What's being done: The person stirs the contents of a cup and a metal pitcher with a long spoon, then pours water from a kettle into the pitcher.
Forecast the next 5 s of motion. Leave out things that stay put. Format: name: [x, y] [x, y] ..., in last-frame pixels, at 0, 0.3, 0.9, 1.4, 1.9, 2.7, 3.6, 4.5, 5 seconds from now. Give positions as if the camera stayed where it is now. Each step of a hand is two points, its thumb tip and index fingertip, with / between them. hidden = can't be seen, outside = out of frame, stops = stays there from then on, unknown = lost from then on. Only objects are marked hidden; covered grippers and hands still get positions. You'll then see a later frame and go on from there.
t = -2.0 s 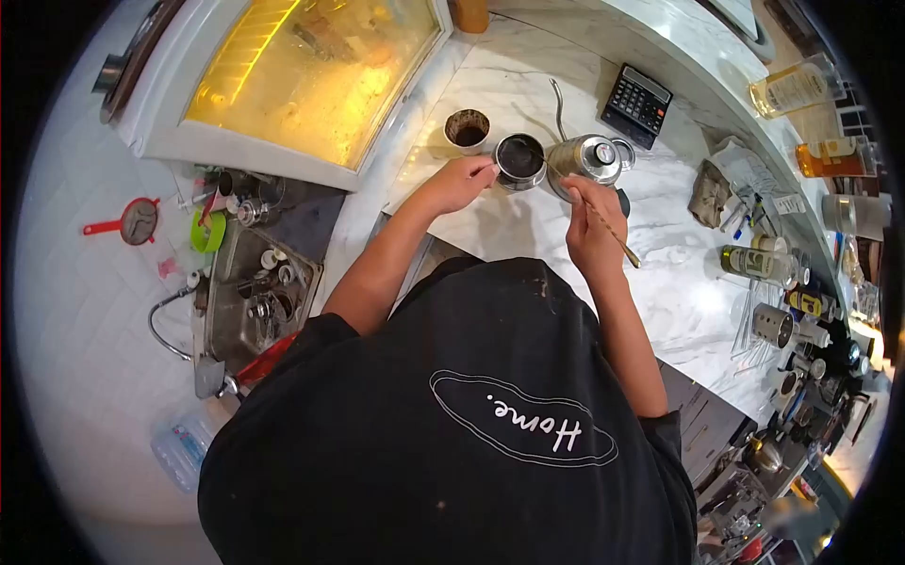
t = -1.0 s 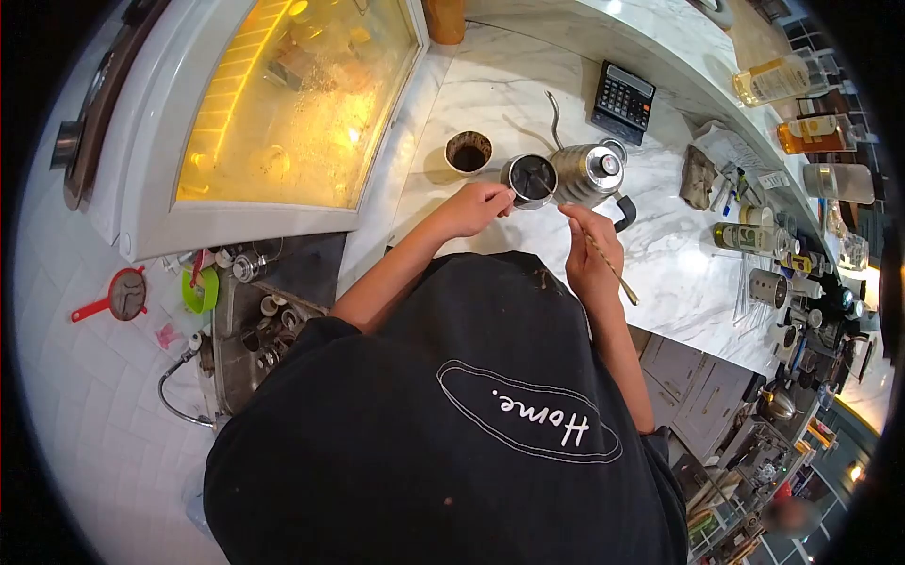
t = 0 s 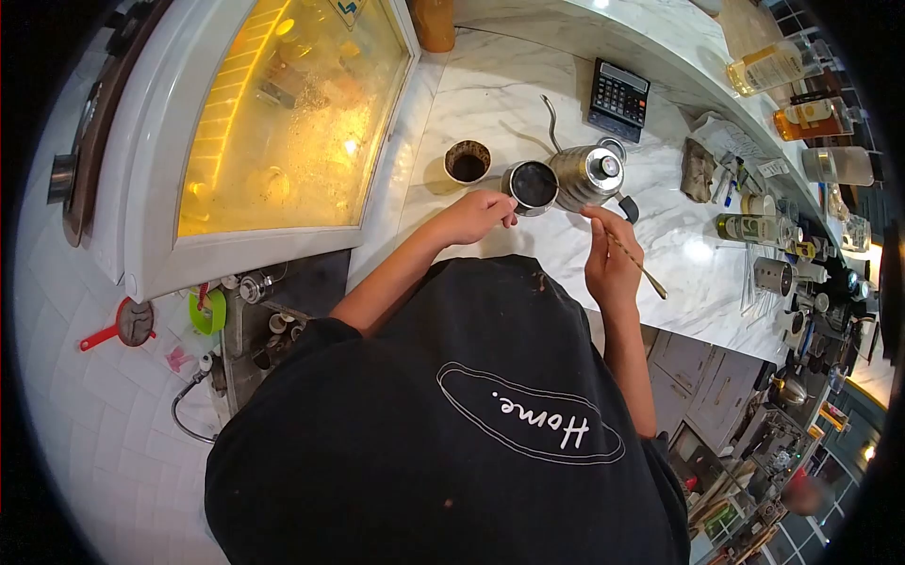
long twisted metal bar spoon: [605, 232] [597, 229] [603, 218] [604, 228] [606, 237] [604, 238] [603, 250] [587, 250] [590, 248]
right hand: [593, 222]/[588, 212] [587, 218]/[580, 209] [588, 209]/[585, 200] [588, 217]/[587, 208] [592, 222]/[586, 215] [590, 226]/[585, 217] [592, 233]/[587, 225] [580, 237]/[578, 226] [579, 235]/[577, 226]

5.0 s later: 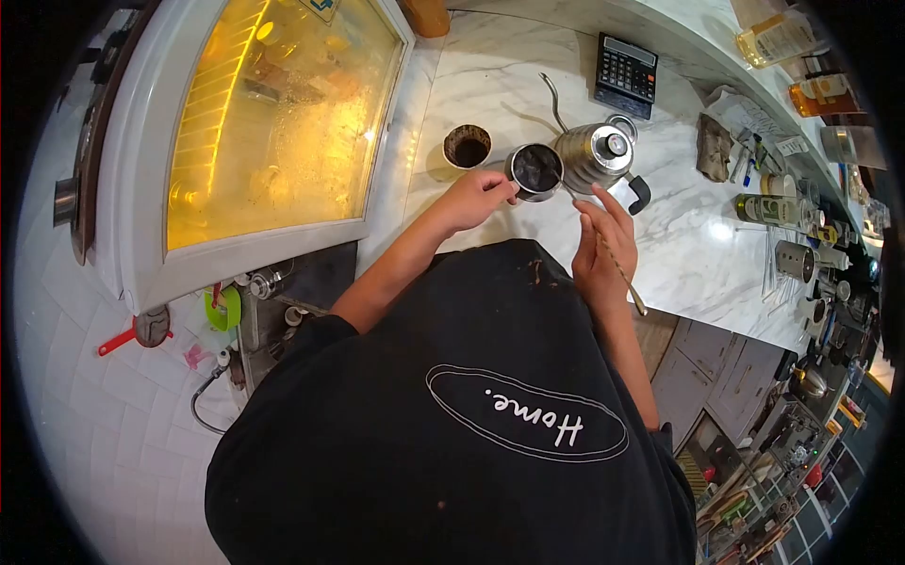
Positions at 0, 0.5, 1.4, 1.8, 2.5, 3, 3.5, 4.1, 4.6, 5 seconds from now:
long twisted metal bar spoon: [595, 233] [600, 236] [587, 233] [599, 238] [637, 229] [622, 233] [625, 243] [664, 235] [601, 231] [603, 237]
paper cup with dark coffee: [467, 148] [467, 148] [467, 148] [467, 148] [468, 146] [460, 152] [465, 164] [491, 164] stops
left hand: [514, 187]/[511, 202] [515, 187]/[512, 200] [516, 186]/[517, 195] [498, 190]/[504, 184] [487, 172]/[452, 127] [481, 172]/[452, 131] [482, 187]/[453, 139] [508, 190]/[481, 134] [514, 194]/[471, 130] [513, 199]/[470, 135]
right hand: [583, 219]/[580, 210] [591, 220]/[585, 209] [574, 217]/[571, 207] [591, 225]/[586, 213] [646, 230]/[627, 217] [615, 225]/[600, 212] [620, 234]/[606, 219] [696, 254]/[672, 234] [608, 225]/[584, 211] [581, 216]/[564, 209]

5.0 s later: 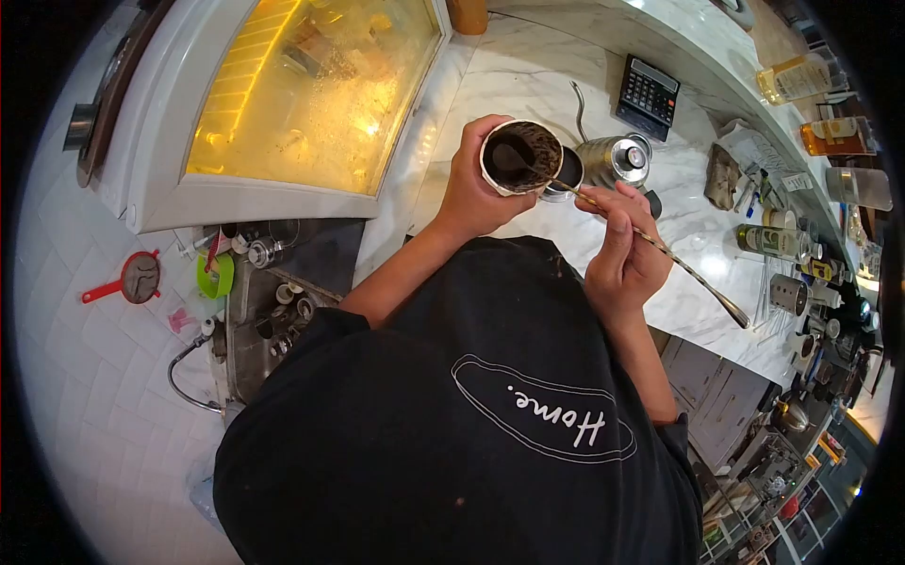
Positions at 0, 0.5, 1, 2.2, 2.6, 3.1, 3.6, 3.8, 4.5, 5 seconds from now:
long twisted metal bar spoon: [631, 227] [634, 229] [637, 218] [647, 241] [649, 261] [680, 226] [646, 224] [643, 221] [643, 220] [637, 226]
paper cup with dark coffee: [520, 158] [521, 163] [527, 161] [528, 193] [505, 195] [491, 194] [484, 186] [483, 168] [474, 149] [476, 147]
left hand: [539, 190]/[508, 121] [540, 193]/[512, 125] [544, 193]/[521, 126] [542, 221]/[519, 154] [520, 223]/[496, 160] [517, 219]/[475, 168] [512, 202]/[461, 161] [509, 183]/[463, 149] [491, 168]/[438, 139] [531, 189]/[520, 179]
right hand: [612, 205]/[596, 198] [606, 199]/[593, 193] [608, 188]/[597, 187] [643, 226]/[611, 219] [690, 272]/[654, 258] [694, 226]/[672, 216] [631, 210]/[623, 202] [626, 209]/[620, 202] [624, 206]/[620, 197] [619, 210]/[616, 203]

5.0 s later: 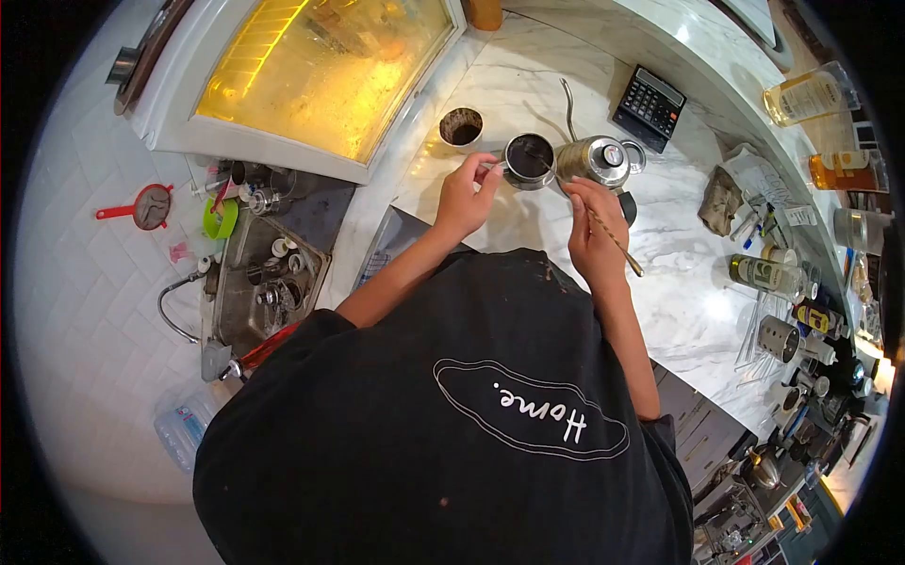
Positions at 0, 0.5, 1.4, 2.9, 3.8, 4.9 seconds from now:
left hand: [500, 172]/[493, 162] [503, 163]/[501, 176] stops

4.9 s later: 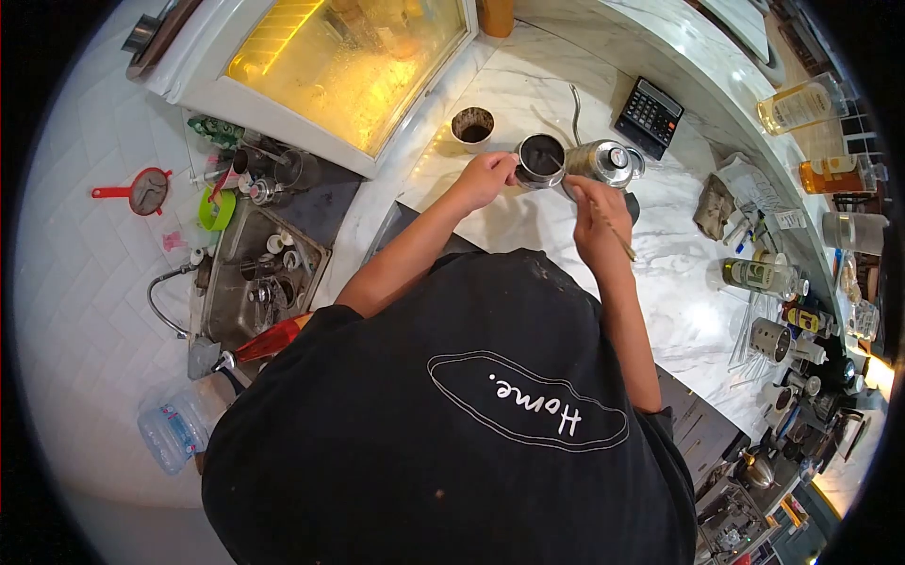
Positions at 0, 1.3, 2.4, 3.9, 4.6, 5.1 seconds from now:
long twisted metal bar spoon: [594, 203] [589, 211] [583, 213] [604, 202] stops
right hand: [576, 192]/[573, 183] [573, 198]/[571, 187] [565, 199]/[564, 187] [594, 188]/[589, 180] stops

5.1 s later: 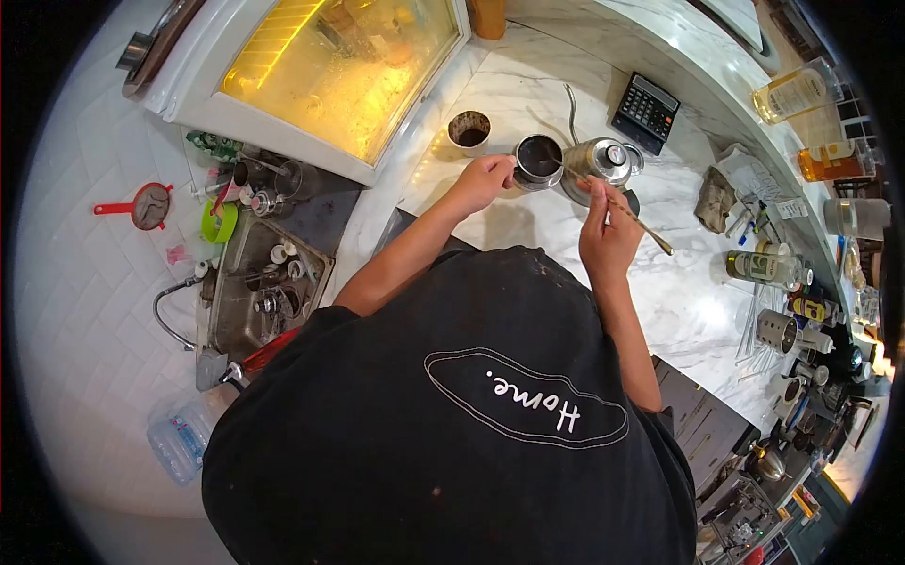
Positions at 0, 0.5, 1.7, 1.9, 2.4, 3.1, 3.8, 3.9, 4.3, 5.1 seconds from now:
long twisted metal bar spoon: [609, 201] [599, 200] [611, 212] [601, 217] [614, 190] [610, 197] [599, 191] [603, 194] stops
right hand: [591, 185]/[586, 182] [582, 186]/[576, 183] [600, 195]/[592, 191] [589, 203]/[579, 199] [600, 183]/[591, 179] [600, 184]/[590, 179] [585, 179]/[580, 175] [589, 186]/[583, 181] [589, 188]/[583, 182] [584, 187]/[576, 183]

